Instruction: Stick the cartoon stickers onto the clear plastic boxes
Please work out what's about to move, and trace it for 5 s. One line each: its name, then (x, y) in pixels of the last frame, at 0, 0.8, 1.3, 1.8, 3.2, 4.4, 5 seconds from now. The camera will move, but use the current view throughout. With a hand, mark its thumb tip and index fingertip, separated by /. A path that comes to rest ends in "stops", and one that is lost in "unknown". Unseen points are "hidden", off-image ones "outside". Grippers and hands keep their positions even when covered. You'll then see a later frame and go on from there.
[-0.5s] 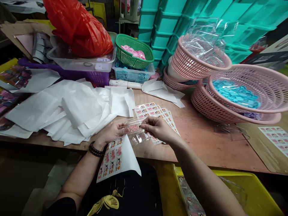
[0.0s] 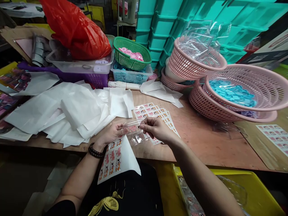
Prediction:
cartoon sticker sheet: (118, 158) (120, 159) (125, 165) (149, 163) (140, 168) (122, 179) (128, 164)
clear plastic box: (140, 139) (140, 139) (140, 139) (140, 139) (140, 139) (125, 138) (129, 135)
left hand: (128, 129)/(133, 126) (130, 129)/(133, 125) (129, 127)/(128, 121) (143, 132)/(131, 140) (124, 162)/(126, 164) (124, 141)/(124, 136) (124, 132)/(124, 125)
right hand: (137, 126)/(142, 128) (137, 125)/(144, 118) unknown

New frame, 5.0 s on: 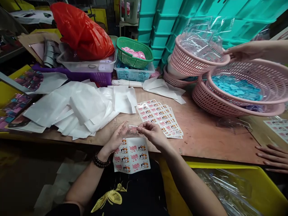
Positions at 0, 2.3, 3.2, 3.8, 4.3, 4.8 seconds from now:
cartoon sticker sheet: (131, 155) (154, 174) (154, 162) (128, 177) (140, 179) (128, 177)
clear plastic box: hidden hidden hidden (182, 135) (152, 129) (153, 139)
left hand: (128, 125)/(128, 120) (156, 144)/(152, 135) (154, 145)/(150, 146) (136, 140)/(136, 149) (155, 142)/(147, 125) (147, 145)/(149, 133)
right hand: (135, 127)/(139, 129) outside (157, 144)/(154, 143) (179, 136)/(197, 124) (155, 139)/(168, 127) (170, 148)/(171, 150)

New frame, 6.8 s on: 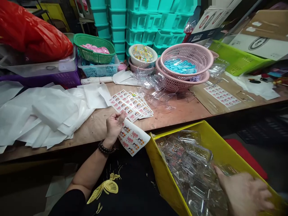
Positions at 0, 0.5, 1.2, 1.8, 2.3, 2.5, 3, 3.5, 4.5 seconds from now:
cartoon sticker sheet: (132, 137) (131, 135) (134, 142) (108, 142) (110, 133) (109, 137) (112, 146) (113, 146) (138, 146)
clear plastic box: hidden hidden hidden (173, 108) (142, 122) (137, 123) (129, 119) (126, 119) (252, 192)
left hand: (125, 110)/(124, 119) (128, 124)/(117, 110) (134, 138)/(129, 138) (126, 130)/(118, 136) (132, 114)/(141, 128) (128, 117)/(130, 125) (125, 122)/(132, 119) (124, 123)/(130, 119) (139, 122)/(135, 118)
right hand: (209, 157)/(231, 149) (139, 132)/(140, 130) (143, 132)/(141, 132) (177, 103)/(191, 95) (146, 130)/(144, 129) (143, 132)/(139, 130) (132, 117)/(136, 121) (128, 118)/(131, 121) (245, 185)/(280, 209)

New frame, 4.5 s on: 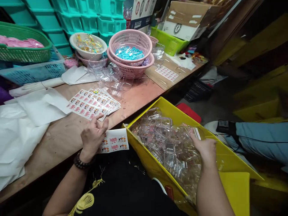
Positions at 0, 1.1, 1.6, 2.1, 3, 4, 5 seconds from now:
cartoon sticker sheet: (112, 141) (111, 140) (105, 146) (89, 156) (72, 172) (71, 178) (70, 178)
clear plastic box: hidden (114, 93) (117, 92) (107, 113) (91, 129) (87, 128) (87, 129)
cartoon sticker: hidden hidden hidden (125, 108) (100, 142) (90, 129) (90, 130)
left hand: (105, 119)/(102, 115) (107, 126)/(107, 128) (87, 132)/(87, 140) (89, 112)/(102, 115) (84, 124)/(92, 126) (87, 136)/(95, 123) (86, 137)/(94, 124)
right hand: (190, 132)/(207, 137) (112, 126)/(108, 126) (119, 93)/(131, 80) (119, 117)/(110, 117) (113, 133)/(104, 138) (89, 125)/(99, 125) (86, 126)/(99, 125)

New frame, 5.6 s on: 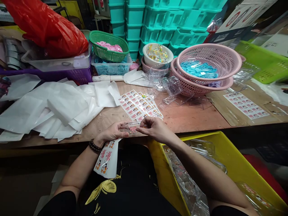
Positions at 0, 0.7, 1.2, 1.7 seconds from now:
cartoon sticker sheet: (107, 160) (114, 158) (131, 143) (141, 138)
left hand: (130, 135)/(134, 124) (131, 134)/(131, 119) (130, 111)/(130, 112) (127, 111)/(127, 123)
right hand: (133, 128)/(142, 129) (136, 128)/(146, 124) unknown

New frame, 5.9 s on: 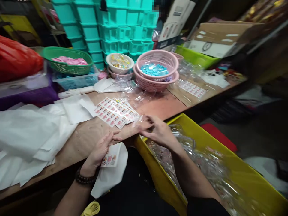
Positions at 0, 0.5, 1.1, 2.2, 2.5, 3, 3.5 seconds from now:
cartoon sticker sheet: (111, 168) (134, 155) (126, 151) (87, 161) (92, 168) (86, 173) (85, 176)
clear plastic box: hidden hidden hidden (140, 96) (124, 114) (107, 125) (111, 128)
cartoon sticker: hidden hidden hidden hidden (139, 100) (136, 110) (112, 133)
left hand: (114, 130)/(117, 131) (135, 133)/(131, 127) (130, 141)/(130, 139) (92, 130)/(104, 134) (112, 129)/(113, 116) (106, 129)/(110, 121) (106, 136)/(110, 125)
right hand: (141, 129)/(144, 116) (154, 148)/(156, 137) (129, 141)/(129, 137) (139, 103)/(137, 95) (131, 110)/(141, 100) (135, 118)/(137, 115) (113, 130)/(122, 131)

